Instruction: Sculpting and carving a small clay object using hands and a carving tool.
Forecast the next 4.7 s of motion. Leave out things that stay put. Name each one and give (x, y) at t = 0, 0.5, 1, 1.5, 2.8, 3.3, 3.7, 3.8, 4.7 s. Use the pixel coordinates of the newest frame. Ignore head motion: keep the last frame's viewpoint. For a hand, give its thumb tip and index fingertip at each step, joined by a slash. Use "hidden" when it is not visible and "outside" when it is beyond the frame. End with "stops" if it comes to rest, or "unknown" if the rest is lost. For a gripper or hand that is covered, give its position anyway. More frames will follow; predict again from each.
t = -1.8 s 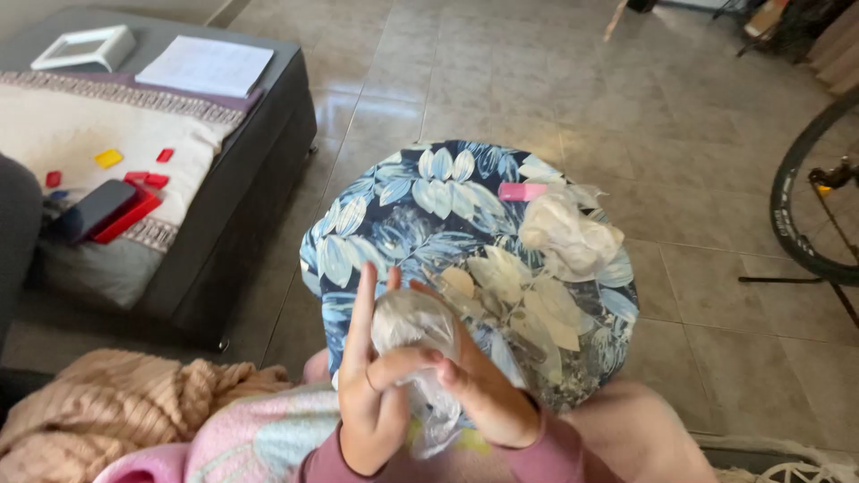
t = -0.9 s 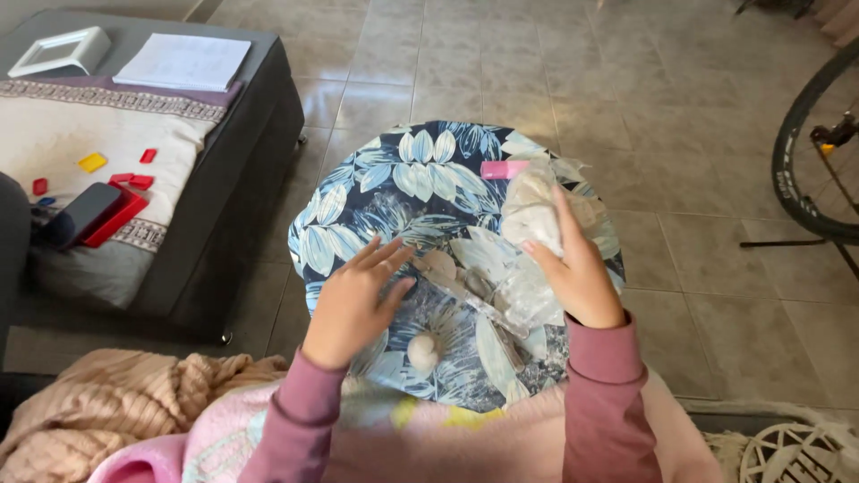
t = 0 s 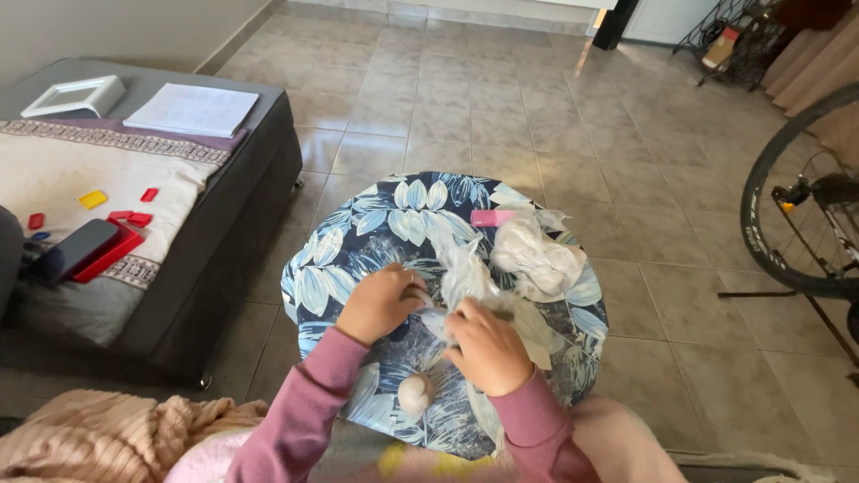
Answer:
flat round clay disc: (417, 295) (403, 283) (368, 255) (341, 293) (407, 314) (407, 328) stops
crumpled clear plastic wrap: (468, 284) (459, 267) stops
left hand: (418, 304)/(420, 290) (413, 289)/(414, 272) (368, 250)/(366, 238) (313, 258)/(357, 269) (409, 353)/(399, 277) (409, 355)/(402, 294) (404, 352)/(401, 294) (408, 351)/(403, 293) (412, 346)/(404, 288)
right hand: (445, 356)/(455, 337) (439, 319)/(439, 287) (446, 308)/(450, 299) (441, 316)/(446, 297) (428, 312)/(417, 281) (418, 324)/(411, 290) (426, 317)/(406, 288) (427, 309)/(408, 290) (418, 313)/(410, 292)

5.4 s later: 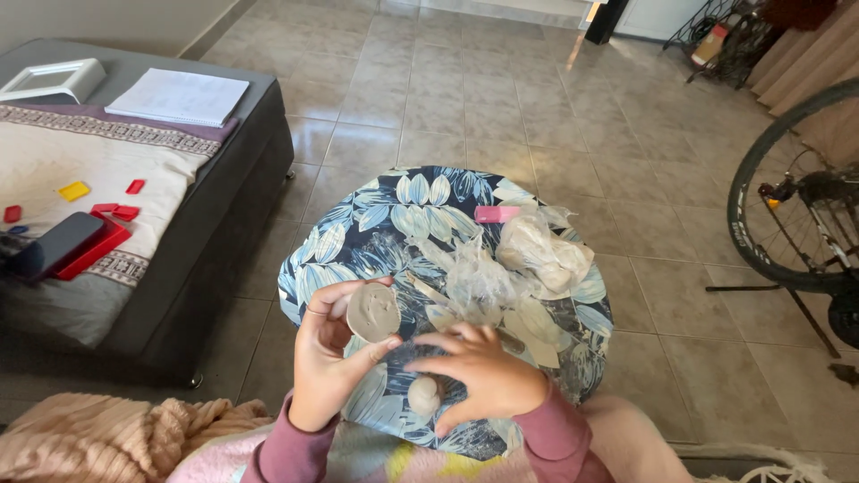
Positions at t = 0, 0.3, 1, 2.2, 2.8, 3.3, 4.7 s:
flat round clay disc: (374, 311) (377, 314) (374, 304) (416, 333) (437, 333) (444, 348) (452, 369)
small hollow clay vase: (424, 396) (426, 394) (463, 344) (497, 316) (492, 321) (475, 331) (472, 339)
left hand: (396, 344)/(363, 288) (399, 347)/(367, 290) (390, 334)/(370, 274) (436, 371)/(410, 296) (451, 370)/(427, 296) (466, 381)/(444, 305) (472, 401)/(448, 324)
right hand: (439, 438)/(405, 369) (440, 430)/(410, 389) (461, 382)/(444, 312) (483, 352)/(505, 284) (483, 356)/(497, 288) (470, 371)/(479, 298) (501, 349)/(468, 309)

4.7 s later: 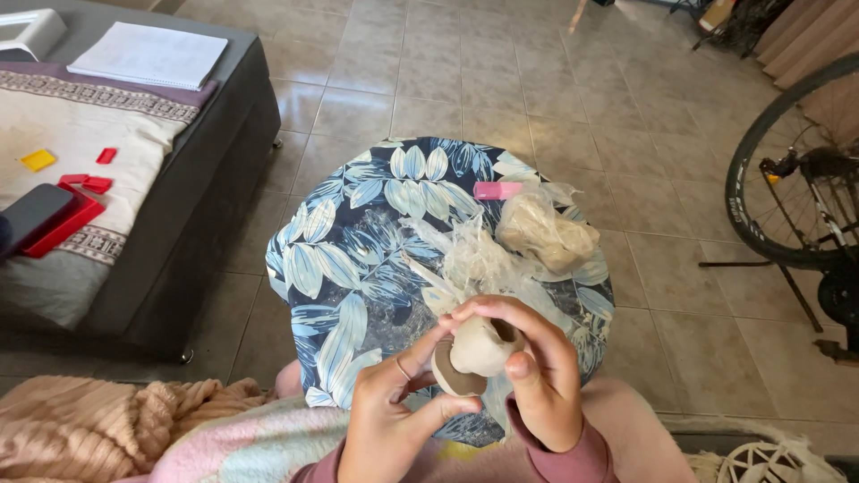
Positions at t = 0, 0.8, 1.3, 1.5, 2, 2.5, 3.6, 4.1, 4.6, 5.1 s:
flat round clay disc: (455, 369) (443, 334) (435, 335) (450, 334) (427, 320) (450, 340) (408, 317) (422, 326) (417, 321) (409, 348)
small hollow clay vase: (483, 345) (473, 317) (463, 310) (501, 289) (505, 300) (533, 325) (496, 348) (495, 350) (479, 353) (485, 395)
left hand: (477, 404)/(451, 320) (446, 358)/(441, 296) (407, 361)/(429, 291) (452, 364)/(442, 294) (451, 353)/(418, 287) (471, 379)/(443, 317) (408, 348)/(403, 278) (433, 361)/(418, 283) (431, 355)/(408, 279) (410, 399)/(411, 295)
right hand: (517, 358)/(476, 308) (504, 331)/(478, 282) (490, 315)/(463, 269) (545, 274)/(504, 250) (541, 273)/(490, 263) (571, 273)/(527, 292) (462, 349)/(446, 301) (457, 346)/(446, 312) (445, 353)/(427, 295) (464, 400)/(418, 349)

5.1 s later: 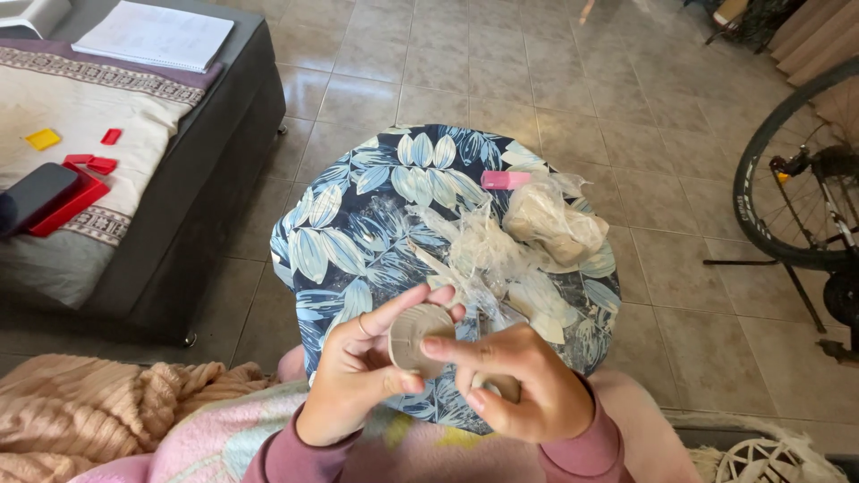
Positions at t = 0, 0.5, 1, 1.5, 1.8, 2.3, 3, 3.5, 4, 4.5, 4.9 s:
flat round clay disc: (420, 338) (410, 329) (399, 342) (424, 361) (424, 356) (434, 331) (426, 346) (416, 353) (413, 335) stops
small hollow clay vase: (497, 388) (504, 427) (530, 370) (532, 342) (530, 334) (493, 312) (446, 334) (434, 339) (424, 331) (420, 328) (416, 325)
left hand: (421, 389)/(424, 285) (376, 350)/(397, 274) (373, 307)/(411, 322) (413, 334)/(453, 340) (406, 322)/(454, 327) (404, 318)/(432, 291) (382, 334)/(434, 295) (375, 340)/(418, 309) (384, 323)/(418, 295) (386, 323)/(420, 303) (382, 320)/(412, 299)
right hand: (475, 392)/(430, 340) (495, 439)/(439, 405) (547, 341)/(507, 346) (555, 310)/(527, 326) (556, 303)/(525, 316) (509, 311)/(501, 273) (460, 346)/(453, 302) (424, 351)/(427, 315) (413, 353)/(418, 309) (424, 347)/(415, 293) (424, 360)/(429, 291)

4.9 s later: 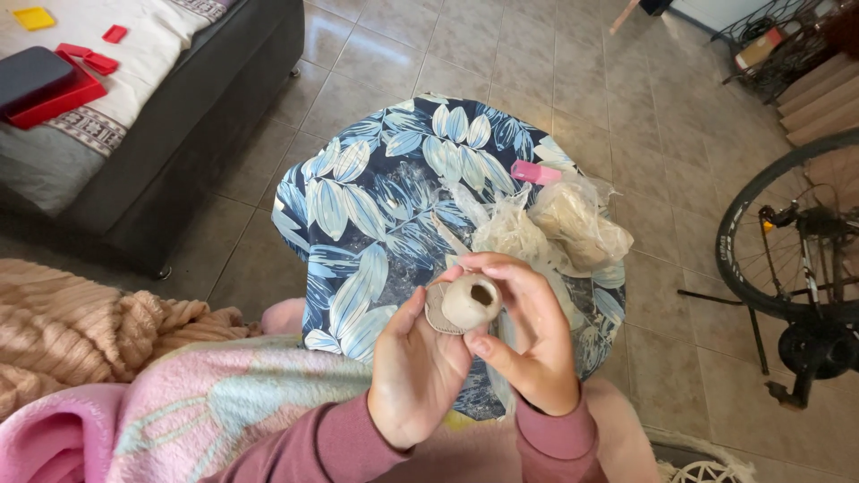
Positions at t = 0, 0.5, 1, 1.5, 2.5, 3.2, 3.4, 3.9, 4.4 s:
flat round clay disc: (443, 310) (477, 307) (491, 318) (382, 254) (404, 259) (455, 330) (470, 354) (467, 323) (478, 360)
small hollow clay vase: (471, 301) (522, 288) (559, 282) (468, 317) (415, 354) (440, 398) (442, 411) (437, 388) (421, 393)
crumpled clear plastic wrap: (507, 235) (507, 235) (507, 235) (507, 235) (510, 240) (514, 234) (514, 234) (542, 242) (533, 236)
clay-smeared metal knife: (452, 239) (452, 239) (452, 239) (452, 239) (452, 239) (452, 239) (471, 254) (607, 271) (609, 421)
left hand: (418, 289)/(455, 274) (493, 338)/(485, 260) (510, 367)/(509, 272) (355, 260)/(377, 222) (352, 253)/(445, 230) (420, 362)/(490, 266) (442, 400)/(505, 291) (455, 358)/(503, 290) (460, 373)/(516, 358)
right hand: (475, 338)/(491, 269) (528, 315)/(542, 259) (599, 300)/(570, 245) (456, 342)/(488, 285) (509, 282)/(517, 276) (511, 295)/(521, 286) (512, 297)/(519, 277) (630, 286)/(641, 264) outside/(781, 454)

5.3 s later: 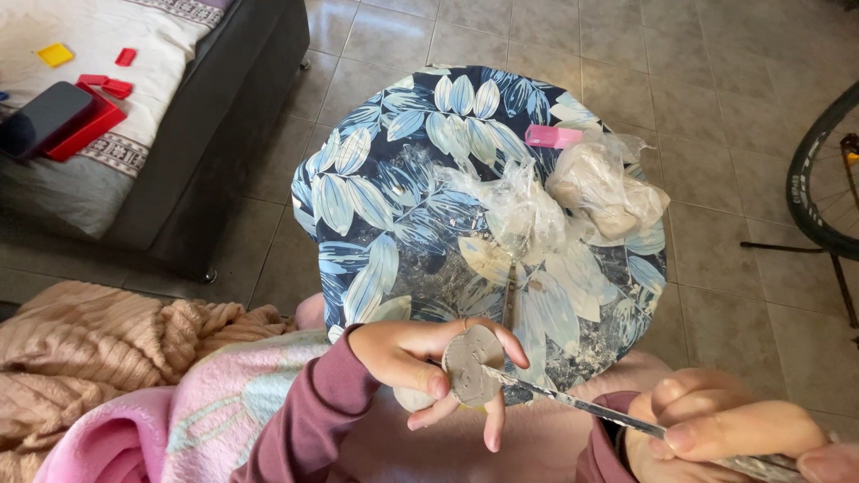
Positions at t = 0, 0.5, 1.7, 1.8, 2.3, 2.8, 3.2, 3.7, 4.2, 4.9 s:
clay-smeared metal knife: (620, 420) (607, 415) (620, 436) (627, 434) (617, 422) (610, 426) (632, 413) (632, 419) (642, 402) (639, 412)
left hand: (441, 377)/(521, 361) (436, 372)/(518, 356) (431, 378)/(504, 358) (429, 377)/(509, 358) (431, 378)/(512, 359) (433, 380)/(514, 361) (429, 385)/(513, 361) (433, 388)/(521, 362) (418, 362)/(515, 373) (426, 371)/(519, 385)
right hand: (725, 470)/(786, 441) (679, 441)/(700, 432) (706, 469)/(806, 435) (653, 429)/(751, 425) (786, 480)/(795, 434) outside/(773, 442) (803, 479)/(745, 421) outside/(805, 430) (858, 439)/(781, 386) outside/(784, 401)

